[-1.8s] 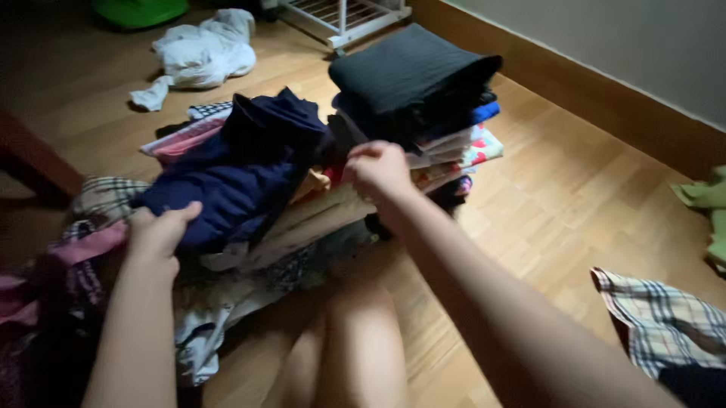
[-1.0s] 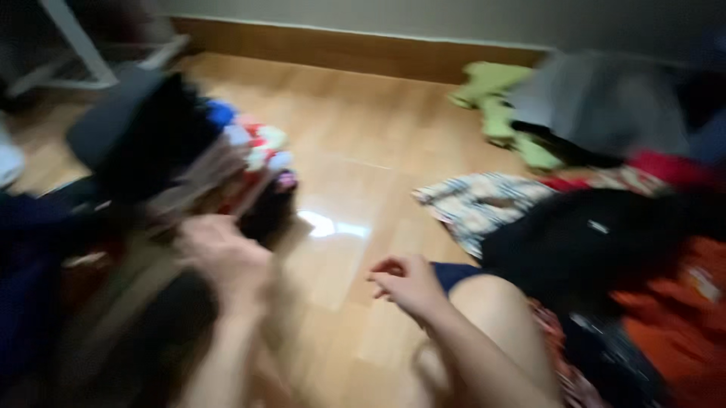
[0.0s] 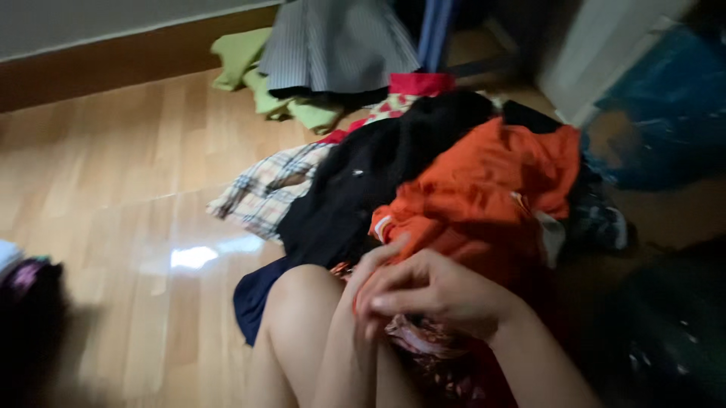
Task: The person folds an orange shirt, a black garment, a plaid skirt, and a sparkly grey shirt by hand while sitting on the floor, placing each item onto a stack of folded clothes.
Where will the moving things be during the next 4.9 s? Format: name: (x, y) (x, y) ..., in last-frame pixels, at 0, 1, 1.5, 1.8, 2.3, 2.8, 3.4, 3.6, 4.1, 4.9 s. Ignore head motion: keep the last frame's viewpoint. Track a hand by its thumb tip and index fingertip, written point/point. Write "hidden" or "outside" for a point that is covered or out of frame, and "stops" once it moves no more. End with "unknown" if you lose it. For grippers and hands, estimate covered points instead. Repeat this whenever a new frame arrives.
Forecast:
orange garment with striped trim: (476, 204) (420, 231) (411, 281) (324, 212) (203, 327) (165, 257) (236, 320) (234, 329) (220, 325) (180, 257)
left hand: (386, 227)/(404, 233) (329, 253)/(316, 255) (382, 235)/(372, 235) (269, 219)/(262, 208) outside (55, 327)/(97, 317) (47, 387)/(105, 361) (79, 387)/(98, 374) (36, 380)/(2, 365) outside
right hand: (372, 299)/(365, 310) (497, 251)/(491, 243) (480, 197)/(513, 185) (439, 167)/(468, 152) (291, 161)/(301, 158) (187, 137)/(177, 160) (233, 280)/(241, 244) (234, 255)/(236, 250) (285, 216)/(274, 198) (220, 123)/(198, 124)

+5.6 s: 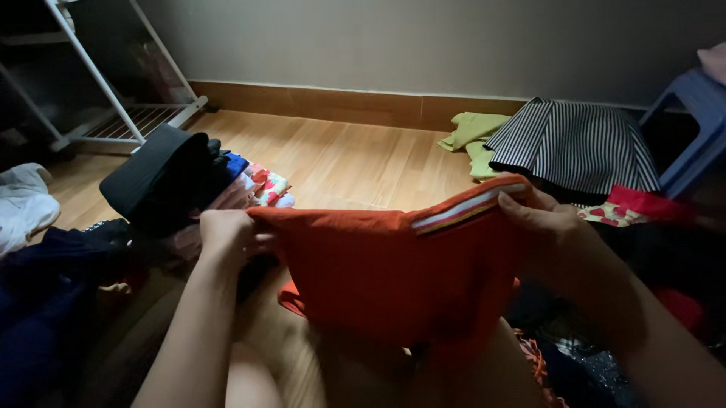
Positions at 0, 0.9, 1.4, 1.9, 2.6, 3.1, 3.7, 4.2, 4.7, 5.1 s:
orange garment with striped trim: (391, 272) (416, 313) (411, 333) (424, 339) (413, 342) (374, 280) (368, 268) (328, 177) (347, 321) (360, 316)
left hand: (242, 224)/(253, 220) (407, 269)/(425, 228) (404, 270)/(419, 254) (419, 280)/(439, 277) (403, 310)/(421, 285) (284, 217)/(284, 205) (269, 206)/(290, 205) (237, 191)/(260, 178) (277, 397)/(292, 397) (321, 359)/(306, 345)
right hand: (501, 227)/(484, 193) (425, 263)/(426, 240) (420, 285)/(424, 265) (438, 280)/(450, 264) (422, 284)/(423, 263) (426, 201)/(428, 196) (431, 170)/(428, 162) (423, 186)/(404, 170) (395, 359)/(395, 360) (393, 310)/(395, 306)

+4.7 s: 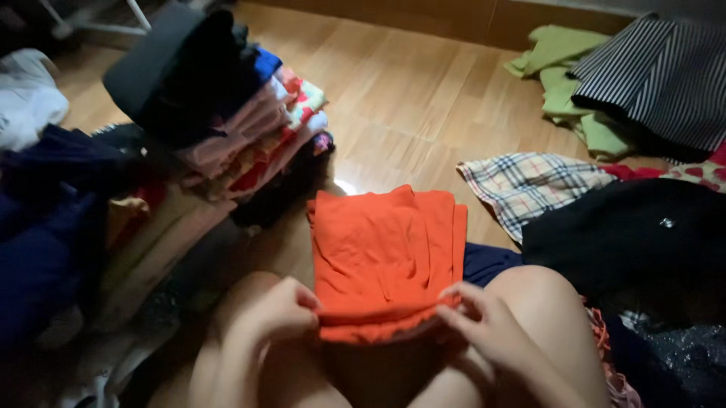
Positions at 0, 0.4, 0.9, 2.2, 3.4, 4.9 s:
orange garment with striped trim: (386, 261) (393, 254) (392, 255) (386, 273) (365, 263) (358, 268)
left hand: (307, 327)/(321, 328) (349, 292)/(332, 275) (354, 292)/(335, 284) (322, 257)/(313, 260) (407, 239)/(410, 235) (387, 248)/(398, 235)
right hand: (436, 307)/(437, 307) (430, 252)/(432, 247) (413, 285)/(427, 267) (414, 261)/(429, 253) (434, 261)/(442, 259) (402, 249)/(402, 262)

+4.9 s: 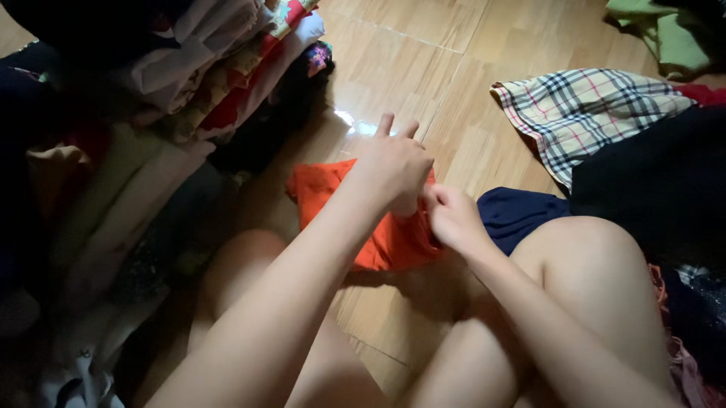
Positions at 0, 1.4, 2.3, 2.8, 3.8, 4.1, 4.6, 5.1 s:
orange garment with striped trim: (369, 215) (374, 221) (402, 217) (396, 214) (399, 214) (403, 213) (414, 212) (417, 220)
left hand: (406, 194)/(418, 177) (423, 158)/(430, 159) (347, 228)/(328, 229) (345, 218)/(334, 217) (353, 186)/(342, 191) (349, 185)/(338, 179) (421, 247)/(415, 195) (433, 255)/(411, 186)
right hand: (419, 192)/(419, 206) (425, 228)/(423, 237) (472, 211)/(481, 183) (427, 245)/(418, 216) (426, 243)/(416, 215) (425, 243)/(417, 212) (409, 209)/(396, 180) (433, 184)/(459, 153)

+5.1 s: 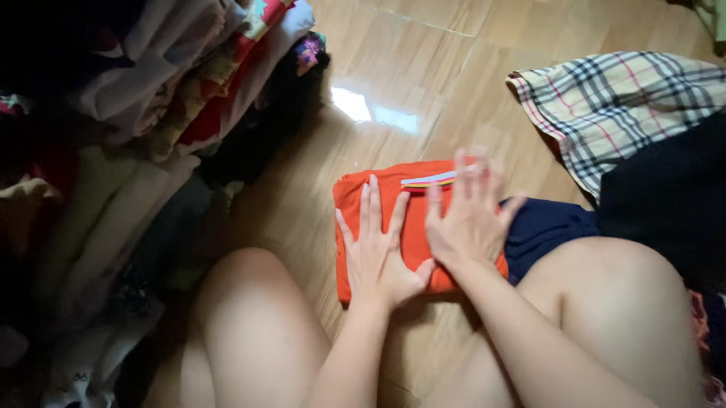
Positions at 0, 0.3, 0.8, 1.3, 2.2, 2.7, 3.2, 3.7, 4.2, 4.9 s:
orange garment with striped trim: (414, 230) (416, 229) (414, 227) (412, 228) (413, 217) (410, 235) (388, 230) (381, 228) (379, 222) (378, 209)
left hand: (431, 267)/(406, 193) (403, 225)/(379, 188) (404, 220)/(344, 183) (354, 248)/(340, 249) (394, 280)/(392, 261) (415, 306)/(400, 304) (361, 267)/(363, 219) (417, 268)/(398, 281) (414, 267)/(398, 269) (446, 282)/(434, 251)
right hand: (431, 190)/(460, 155) (438, 190)/(468, 166) (403, 210)/(419, 165) (471, 210)/(498, 191) (445, 277)/(455, 259) (449, 270)/(449, 258) (443, 264)/(438, 239) (456, 220)/(456, 216) (446, 226)/(456, 218) (449, 210)/(454, 201)

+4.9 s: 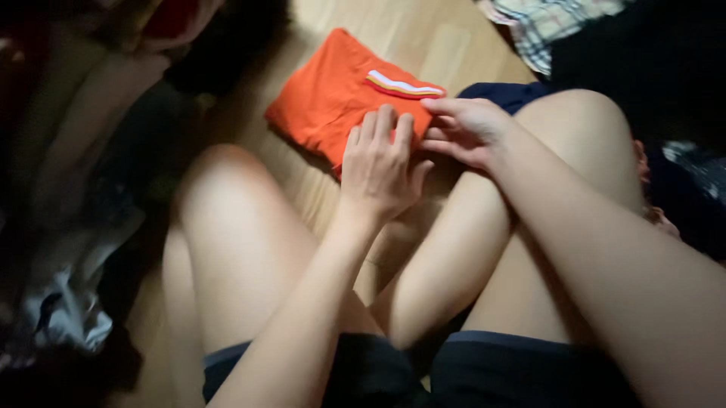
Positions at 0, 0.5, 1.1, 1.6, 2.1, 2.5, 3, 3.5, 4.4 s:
orange garment with striped trim: (352, 104) (355, 109) (355, 112) (357, 116) (358, 117) (359, 113) (361, 116) (379, 115) (387, 118)
left hand: (420, 168)/(405, 127) (387, 188)/(376, 165) (391, 195)/(382, 196) (366, 173)/(360, 195) (363, 164)/(359, 180) (408, 189)/(396, 196) (365, 165)/(345, 179) (339, 177)/(339, 154) (345, 180)/(334, 136)
right hand: (420, 104)/(424, 103) (427, 98)/(430, 103) (406, 133)/(413, 132) (419, 108)/(426, 111) (421, 107)/(430, 110) (421, 112)/(433, 109) (429, 112)/(465, 96) (403, 147)/(390, 119) (386, 194)/(374, 191)

